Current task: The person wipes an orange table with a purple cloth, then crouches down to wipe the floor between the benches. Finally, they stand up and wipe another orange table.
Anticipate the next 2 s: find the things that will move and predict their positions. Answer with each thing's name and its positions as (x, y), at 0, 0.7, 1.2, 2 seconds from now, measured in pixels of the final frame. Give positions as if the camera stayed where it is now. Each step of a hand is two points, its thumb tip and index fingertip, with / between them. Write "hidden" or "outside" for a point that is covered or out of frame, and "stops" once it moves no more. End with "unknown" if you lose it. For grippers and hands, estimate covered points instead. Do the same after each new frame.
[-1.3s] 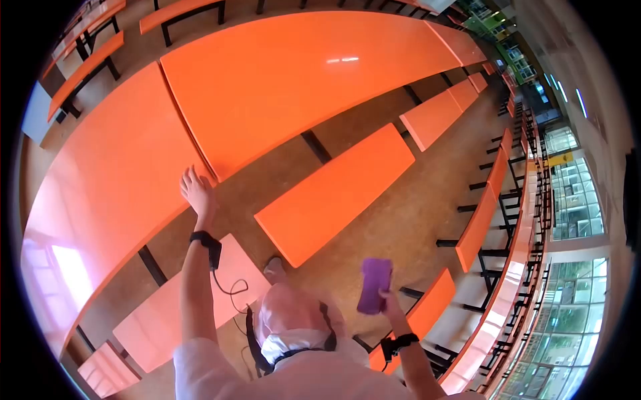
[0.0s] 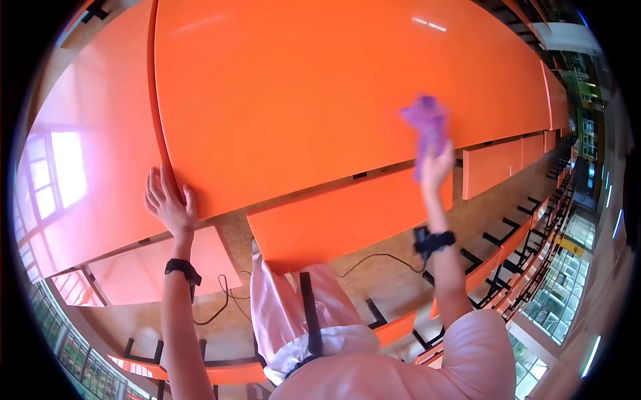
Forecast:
purple cloth: (428, 128) (325, 134) (226, 157) (215, 163)
left hand: (183, 181)/(162, 162) (184, 180)/(163, 163) (181, 185)/(161, 163) (165, 200)/(154, 177)
right hand: (427, 137)/(432, 129) (350, 156)/(353, 145) (260, 176)/(257, 165) (241, 179)/(236, 166)

